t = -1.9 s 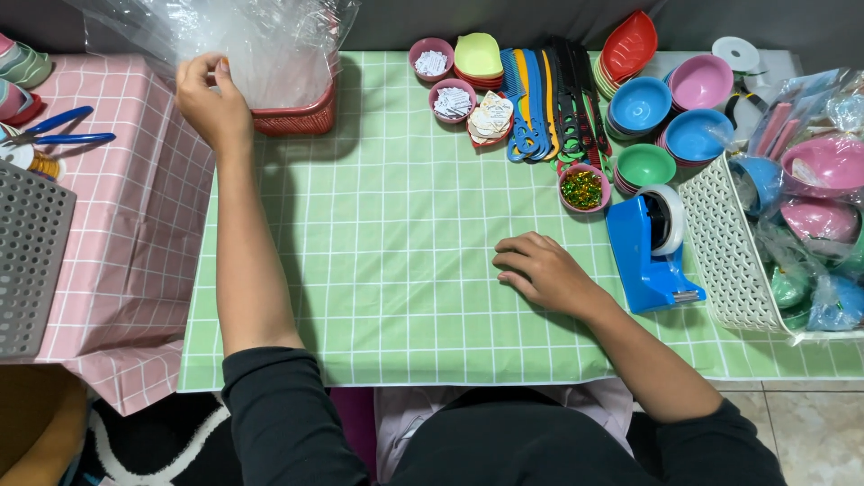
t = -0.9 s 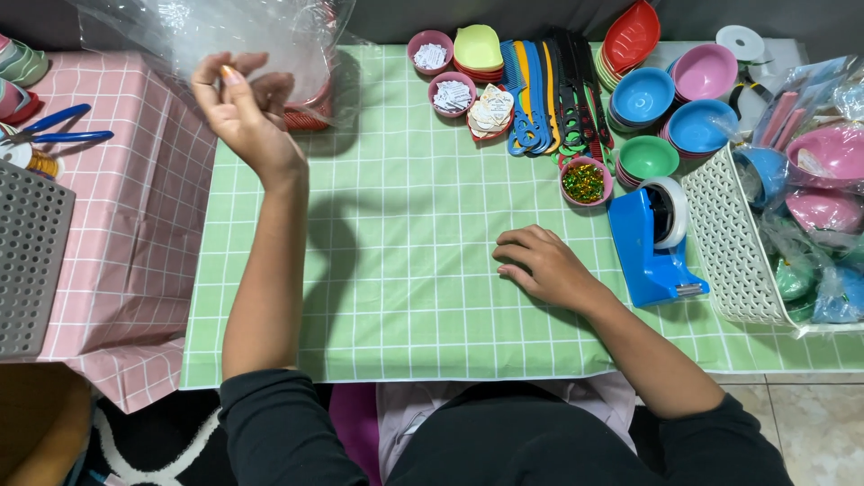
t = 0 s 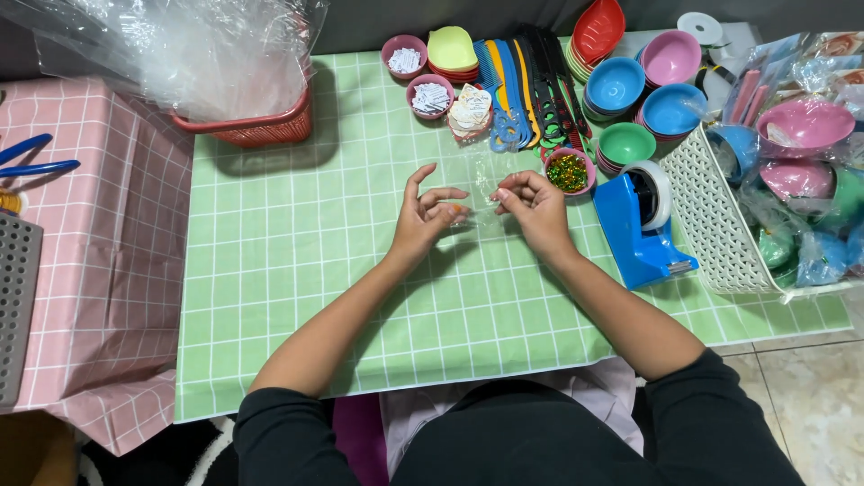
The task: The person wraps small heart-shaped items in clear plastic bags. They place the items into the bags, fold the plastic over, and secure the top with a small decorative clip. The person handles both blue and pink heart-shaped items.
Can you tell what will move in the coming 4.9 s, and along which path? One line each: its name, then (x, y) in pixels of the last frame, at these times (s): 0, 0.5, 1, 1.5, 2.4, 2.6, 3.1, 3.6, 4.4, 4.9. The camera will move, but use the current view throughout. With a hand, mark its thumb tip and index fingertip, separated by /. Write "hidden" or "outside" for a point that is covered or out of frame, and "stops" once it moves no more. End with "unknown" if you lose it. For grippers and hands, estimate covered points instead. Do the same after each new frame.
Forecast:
clear plastic bag: (481, 196) (501, 218) (496, 223) (493, 217) (236, 78) (265, 76) (238, 63) hidden hidden hidden
clear plastic bag: hidden hidden hidden hidden hidden hidden hidden hidden (152, 52) (118, 50)
left hand: (458, 208)/(433, 167) (476, 236)/(488, 214) (474, 229)/(483, 211) (460, 217)/(475, 198) (201, 107)/(198, 92) (253, 107)/(265, 101) (308, 86)/(278, 126) (111, 40)/(84, 11) (132, 23)/(85, 37) (129, 32)/(70, 3)
right hand: (499, 191)/(500, 184) (535, 169)/(519, 183) (519, 183)/(508, 184) (531, 176)/(521, 161) (476, 229)/(472, 197) (476, 236)/(464, 221) (474, 240)/(462, 235) stops

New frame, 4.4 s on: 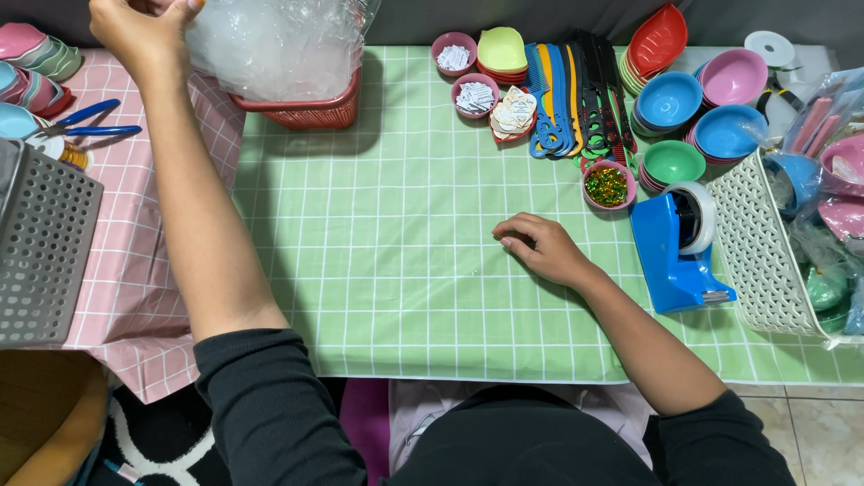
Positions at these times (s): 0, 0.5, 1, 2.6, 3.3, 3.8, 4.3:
clear plastic bag: (216, 27) (187, 22) hidden (491, 231) (496, 240) (497, 250) (493, 244)
left hand: outside/(159, 7) (199, 5)/outside unknown
right hand: (505, 241)/(493, 236) (503, 235)/(492, 230) (501, 233)/(491, 229) (544, 214)/(535, 205) unknown

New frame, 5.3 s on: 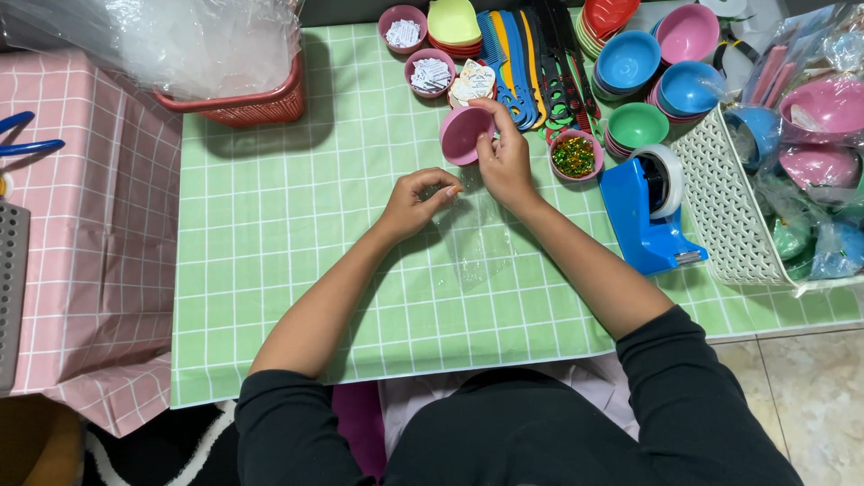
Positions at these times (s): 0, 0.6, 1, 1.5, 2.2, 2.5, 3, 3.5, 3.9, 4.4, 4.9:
clear plastic bag: (478, 238) (469, 227) (463, 224) (445, 219) (438, 215) (441, 211) (445, 214) (443, 211) stops
small pink bowl: (466, 135) (464, 146) (454, 152) (445, 149) (443, 156) (446, 156) (448, 161) (441, 155) stops
left hand: (458, 187)/(464, 188) (451, 180)/(449, 178) (443, 175)/(430, 168) (427, 166)/(413, 155) (430, 168)/(421, 135) stops
right hand: (488, 136)/(473, 102) (489, 137)/(468, 103) (479, 141)/(459, 115) (457, 166)/(445, 121) (463, 147)/(449, 123) (466, 142)/(449, 124) (481, 127)/(460, 123) (481, 120)/(473, 124) (480, 81)/(482, 62) stops

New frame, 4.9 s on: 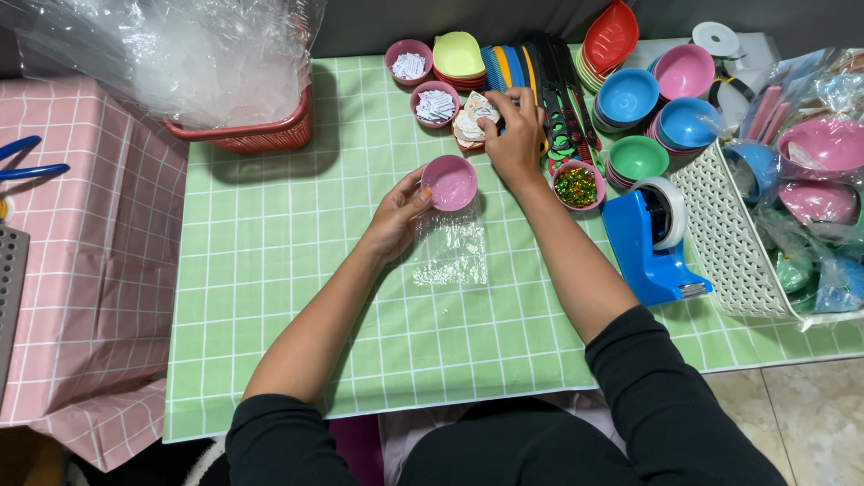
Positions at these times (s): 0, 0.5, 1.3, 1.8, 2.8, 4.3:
clear plastic bag: (450, 236) (451, 235) (457, 227) (450, 224) (444, 220) (429, 219)
small pink bowl: (448, 182) (447, 181) (437, 175) (429, 169) (427, 166) (423, 185)
heart-shaped paper tag: (482, 111) (478, 114) (435, 145) (425, 164) (425, 162) (419, 180)
left hand: (432, 194)/(432, 166) (429, 190)/(429, 166) (426, 186)/(415, 160) (420, 182)/(406, 152) (412, 177)/(404, 153) (392, 169)/(397, 167)
right hand: (481, 119)/(486, 95) (484, 113)/(480, 98) (444, 133)/(441, 134) (437, 150)/(432, 154) (443, 139)/(434, 128) (428, 159)/(429, 156)

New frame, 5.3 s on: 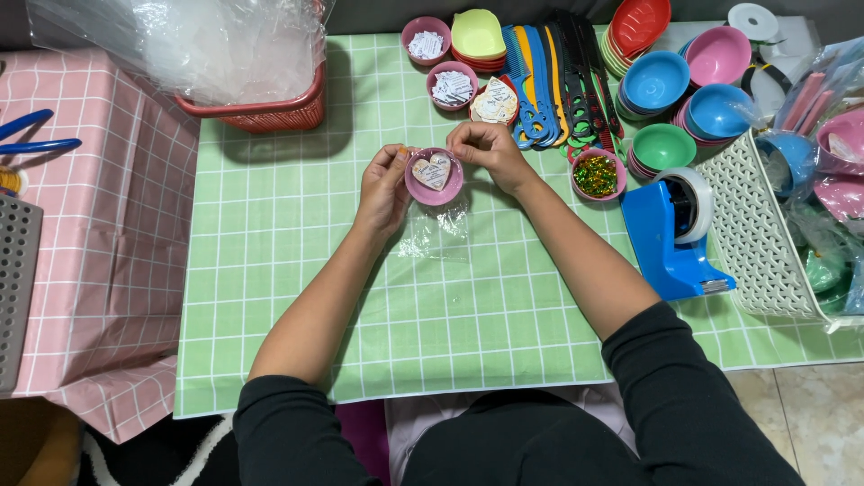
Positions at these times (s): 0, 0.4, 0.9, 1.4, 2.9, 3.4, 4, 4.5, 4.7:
small pink bowl: (435, 177) (436, 175) (436, 182) (439, 190) (441, 190) (433, 203) (430, 207) (426, 213) (422, 218)
heart-shaped paper tag: (432, 171) (433, 169) (435, 176) (437, 184) (441, 187) (433, 197) (428, 201) (426, 207) (423, 212)
left hand: (403, 148)/(409, 151) (404, 151)/(410, 154) (405, 150)/(409, 152) (410, 151)/(414, 153) (419, 155)/(427, 145) (420, 158)/(421, 144) (414, 156)/(417, 141) stops
right hand: (447, 147)/(454, 154) (449, 133)/(452, 140) (445, 138)/(441, 142) (439, 141)/(435, 154) (436, 145)/(444, 149) (425, 168)/(436, 158) (428, 180)/(437, 170) (422, 176)/(433, 173) (417, 177)/(429, 174)

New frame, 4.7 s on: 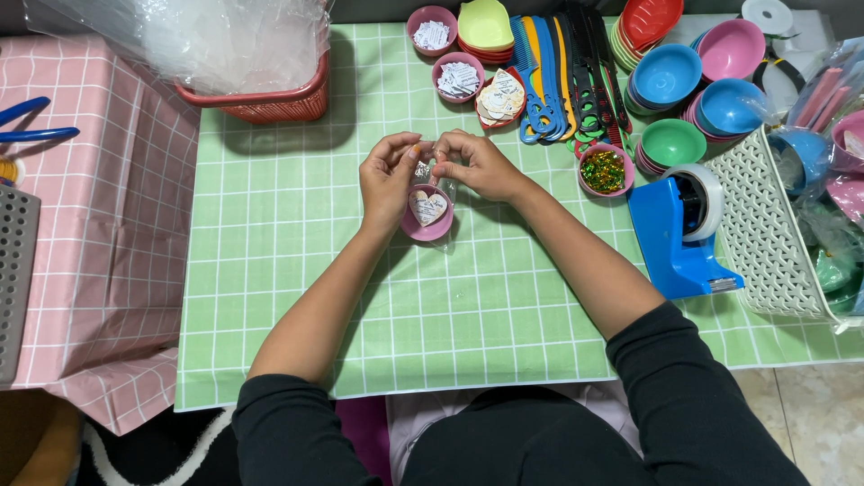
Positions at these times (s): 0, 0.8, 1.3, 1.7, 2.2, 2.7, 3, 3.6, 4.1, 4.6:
clear plastic bag: (429, 200) (439, 162) (446, 152) (444, 154) (435, 156) (440, 164) (439, 167) (438, 181) (443, 190) (440, 190)
small pink bowl: (427, 213) (436, 176) (430, 174) (431, 172) (435, 170) (443, 179) (441, 178) (438, 192) (447, 206) (444, 208)
heart-shaped paper tag: (428, 208) (434, 173) (431, 168) (430, 165) (433, 162) (441, 168) (437, 173) (438, 182) (440, 195) hidden
left hand: (417, 148)/(419, 133) (459, 184)/(423, 126) (452, 183)/(423, 116) (452, 178)/(416, 116) (464, 176)/(395, 112) (433, 150)/(429, 139) (428, 150)/(426, 145) (434, 154)/(429, 150) (435, 161)/(434, 156) (419, 145)/(416, 144)
right hand: (422, 172)/(434, 170) (447, 132)/(456, 137) (481, 105)/(479, 115) (481, 106)/(471, 84) (442, 136)/(441, 110) (443, 139)/(435, 133) (442, 134)/(429, 139) (450, 141)/(433, 157) (441, 157)/(435, 173) (437, 163)/(434, 174)

